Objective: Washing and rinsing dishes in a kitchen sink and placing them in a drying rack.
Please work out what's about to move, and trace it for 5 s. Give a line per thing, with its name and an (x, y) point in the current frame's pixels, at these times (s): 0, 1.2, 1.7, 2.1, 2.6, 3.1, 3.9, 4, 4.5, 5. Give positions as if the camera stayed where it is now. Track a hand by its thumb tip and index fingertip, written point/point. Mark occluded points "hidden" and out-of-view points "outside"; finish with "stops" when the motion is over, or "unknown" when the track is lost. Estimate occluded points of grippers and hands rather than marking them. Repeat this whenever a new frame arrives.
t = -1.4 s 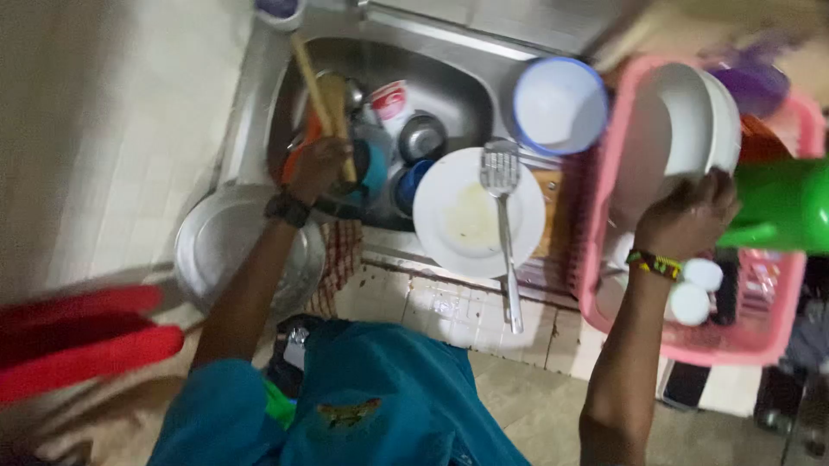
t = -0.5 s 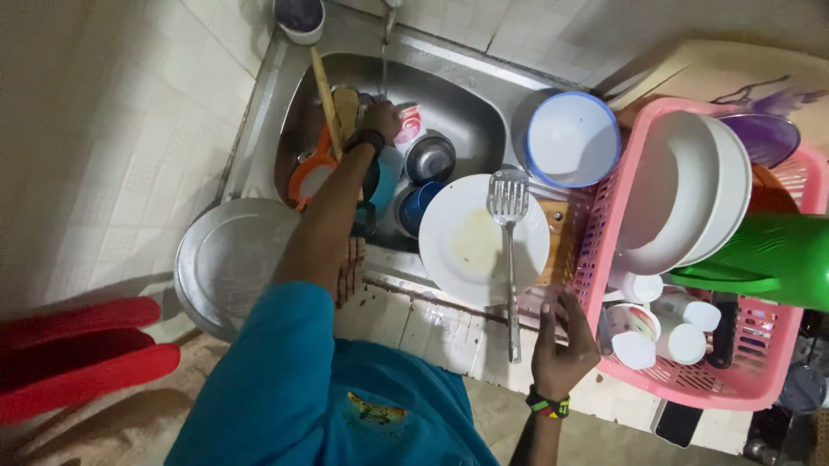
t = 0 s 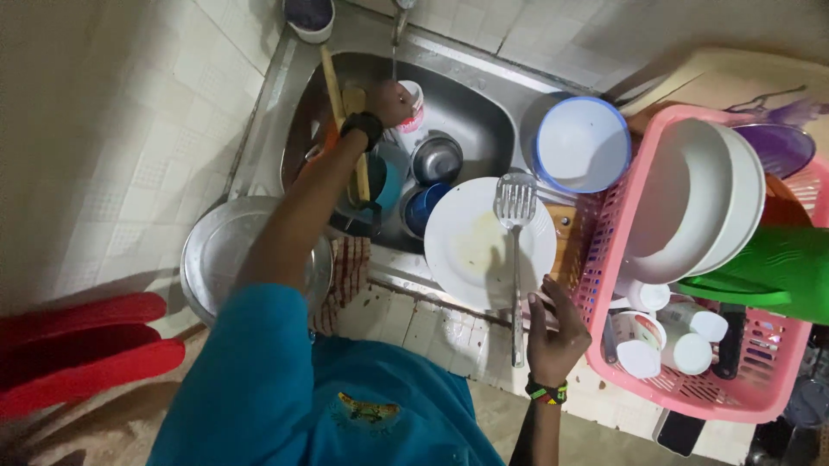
large white and pink yogurt cup: (408, 101) (421, 90) (431, 80) (445, 98) (421, 117) (417, 86) (408, 87) (408, 84) (409, 74) (417, 103)
white yogurt cup with red label: (409, 118) (424, 131) stops
left hand: (407, 99)/(398, 107) (405, 103)/(421, 96) (422, 112)/(430, 101) (437, 123)/(442, 122) (398, 93)/(396, 95) (373, 60)/(369, 43) outside outside (394, 17)/outside (417, 64)/(425, 70)
right hand: (535, 296)/(547, 281) (543, 305)/(550, 295) (536, 299)/(541, 289) (523, 286)/(527, 274) (408, 163)/(454, 126) (415, 105)/(449, 92) (396, 99)/(424, 71) (396, 97)/(422, 69) (400, 84)/(428, 59) (425, 129)/(424, 119)

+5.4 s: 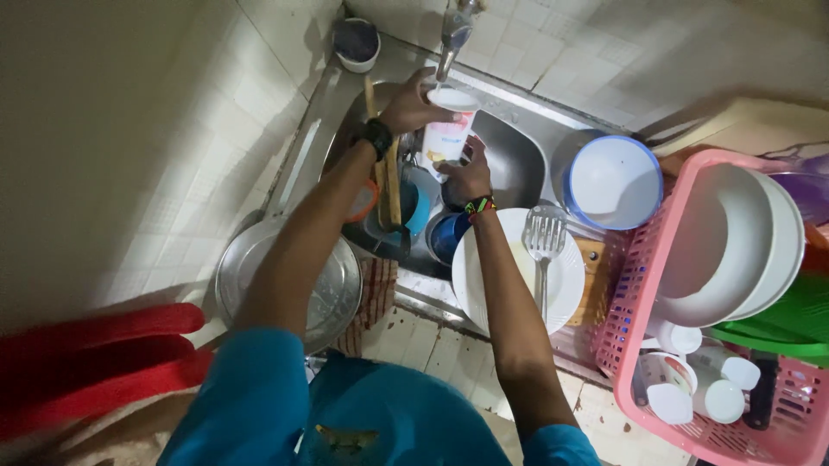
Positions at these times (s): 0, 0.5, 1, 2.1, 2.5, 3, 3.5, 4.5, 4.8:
large white and pink yogurt cup: (448, 129) (440, 92) (434, 94) (435, 98) (428, 96) (433, 98) (427, 107) (439, 107) (441, 123)
metal tap handle: (460, 19) (464, 3) (463, 11) (460, 3) outside (455, 1) (451, 18) stops
left hand: (456, 120)/(438, 72) (456, 121)/(429, 61) (447, 124)/(421, 64) (453, 127)/(428, 69) (449, 124)/(416, 58) (454, 124)/(415, 61) (442, 134)/(405, 70) (451, 131)/(438, 75) (449, 112)/(430, 83)
right hand: (440, 164)/(466, 135) (450, 31)/(450, 19) (468, 34)/(442, 38) (449, 22)/(443, 21) (448, 12)/(442, 16) (452, 16)/(448, 15) (440, 103)/(432, 103) (449, 121)/(450, 110) (449, 154)/(478, 124)

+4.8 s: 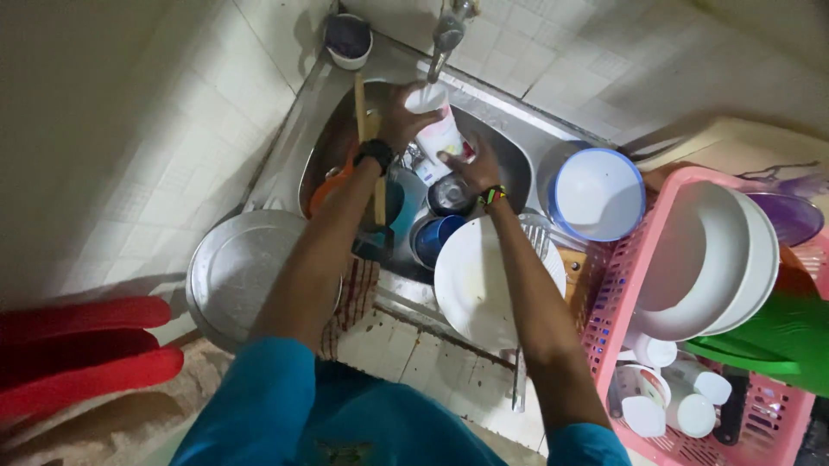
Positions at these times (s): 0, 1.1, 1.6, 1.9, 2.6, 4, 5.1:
large white and pink yogurt cup: (435, 124) (445, 137) (451, 140) (448, 142) (448, 142) (444, 138) (427, 129)
metal tap handle: (452, 25) (445, 11) (440, 9) (442, 11) (452, 9) (461, 17) (457, 24)
left hand: (444, 114)/(427, 84) (465, 17)/(452, 5) (457, 20)/(460, 8) (455, 21)/(468, 9) (451, 27)/(471, 16) (456, 36)/(479, 34) (403, 75)/(418, 43)
right hand: (442, 155)/(471, 127) (437, 160)/(474, 147) (444, 159)/(471, 152) (441, 161)/(473, 152) (437, 166)/(470, 154) (434, 160)/(465, 150) (414, 157)/(442, 130)

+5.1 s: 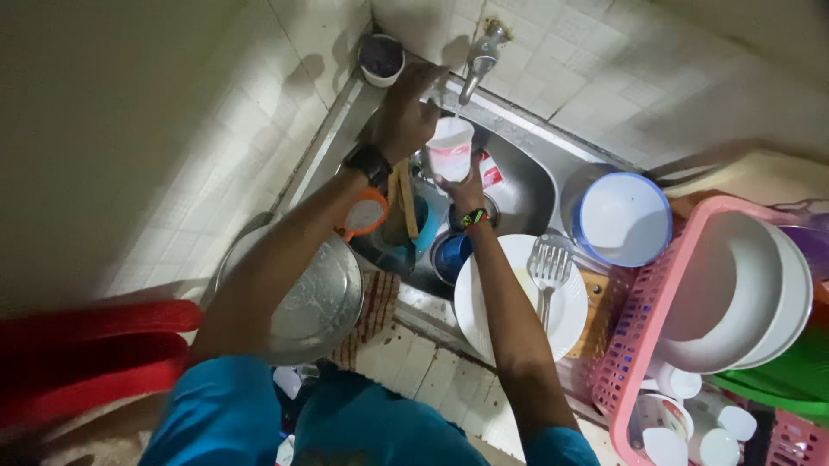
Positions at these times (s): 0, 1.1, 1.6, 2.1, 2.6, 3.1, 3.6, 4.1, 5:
large white and pink yogurt cup: (449, 149) (439, 123) (445, 122) (466, 119) (483, 133) (496, 145) (500, 156) (530, 281) (525, 344)
left hand: (431, 99)/(447, 70) (427, 138)/(436, 128) (425, 139)/(431, 129) (411, 123)/(422, 108) (450, 123)/(459, 132) (457, 139)/(466, 150) (467, 142)/(455, 136) (434, 160)/(417, 151) (392, 199)/(386, 198)
right hand: (435, 176)/(463, 150) (426, 149)/(461, 118) (431, 148)/(468, 122) (445, 147)/(481, 126) (488, 152)/(513, 115) (531, 141)/(520, 118) (531, 161)/(519, 137) (506, 298)/(565, 288) (505, 373)/(576, 358)

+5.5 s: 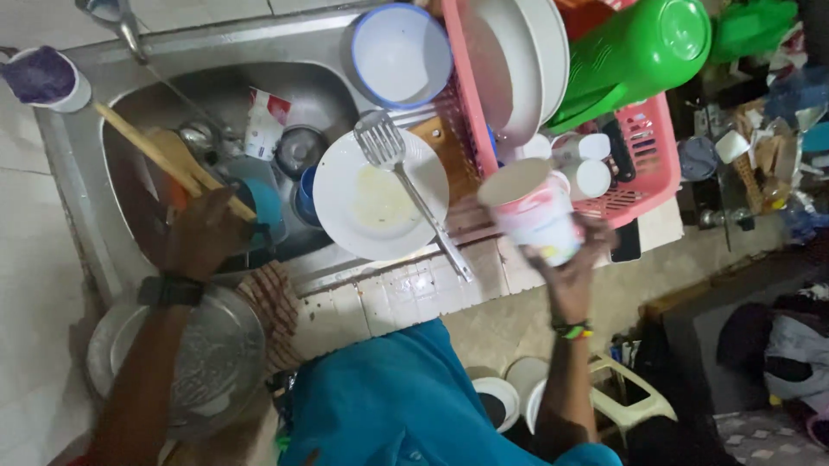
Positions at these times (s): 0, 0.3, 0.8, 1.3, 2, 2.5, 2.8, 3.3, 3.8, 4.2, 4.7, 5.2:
large white and pink yogurt cup: (532, 212) (678, 187) (660, 137) (622, 178) (665, 213) (644, 221) (643, 231) (610, 239) (596, 242) (535, 178) (532, 198) (537, 189)
white plastic cup with pink print: (548, 200) (548, 200) (548, 200) (548, 200) (552, 204) (550, 205) (571, 165) (643, 194) (592, 239) (532, 176) (532, 200) (537, 190)
white plastic cup with red print: (583, 148) (583, 148) (583, 148) (583, 148) (583, 148) (583, 148) (583, 148) (583, 148) (583, 148) (583, 148) (575, 142) (649, 137)
left hand: (235, 210)/(234, 191) (260, 217)/(258, 192) (259, 219)/(258, 199) (358, 224)/(363, 204) (534, 207)/(579, 197) (533, 233)/(582, 192) (559, 204)/(590, 136) (620, 198)/(690, 142) (588, 306)/(631, 176) (539, 225)/(520, 115) (521, 236)/(556, 169) (528, 219)/(553, 146)
right hand: (525, 252)/(587, 217) (674, 207)/(785, 231) (657, 142)/(728, 113) (622, 197)/(672, 166) (652, 240)/(706, 246) (645, 247)/(687, 249) (645, 268)/(689, 255) (615, 256)/(633, 218) (594, 238)/(587, 203) (605, 152)/(618, 134) (570, 142)/(597, 135) (663, 143)/(680, 139)

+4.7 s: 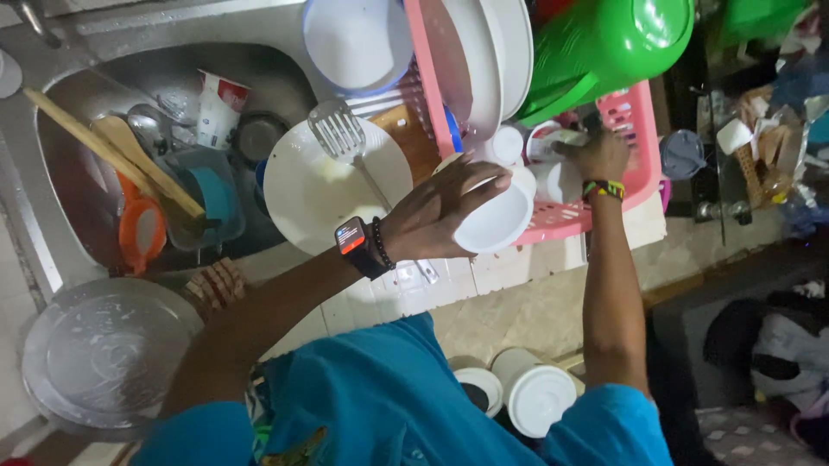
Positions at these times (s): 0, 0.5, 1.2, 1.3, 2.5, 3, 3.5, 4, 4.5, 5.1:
large white and pink yogurt cup: (490, 210) (495, 200) (530, 182) (528, 177) (685, 189) (629, 152) (608, 153) (571, 141) (538, 150) (538, 150)
white plastic cup with red print: (558, 140) (634, 139) (550, 162) (534, 174) hidden hidden hidden hidden hidden hidden
small pale plastic cup: (560, 181) (560, 181) hidden hidden (564, 165) (567, 185) (561, 190) (546, 191) (528, 192) (528, 192)
left hand: (479, 248)/(512, 180) (489, 229)/(509, 155) (539, 213)/(513, 115) (534, 221)/(496, 100) (541, 181)/(565, 153) (550, 194)/(572, 174) (547, 206)/(563, 188) (538, 212)/(555, 204) (251, 196)/(252, 198) (251, 127)/(206, 91)
right hand: (554, 139)/(584, 131) (649, 146)/(668, 142) (536, 208)/(587, 163) (566, 216)/(618, 160) (698, 226)/(728, 211) (633, 158)/(693, 149) (596, 147)/(647, 123) (548, 131)/(593, 112) (575, 172)/(587, 176) (467, 235)/(483, 215)

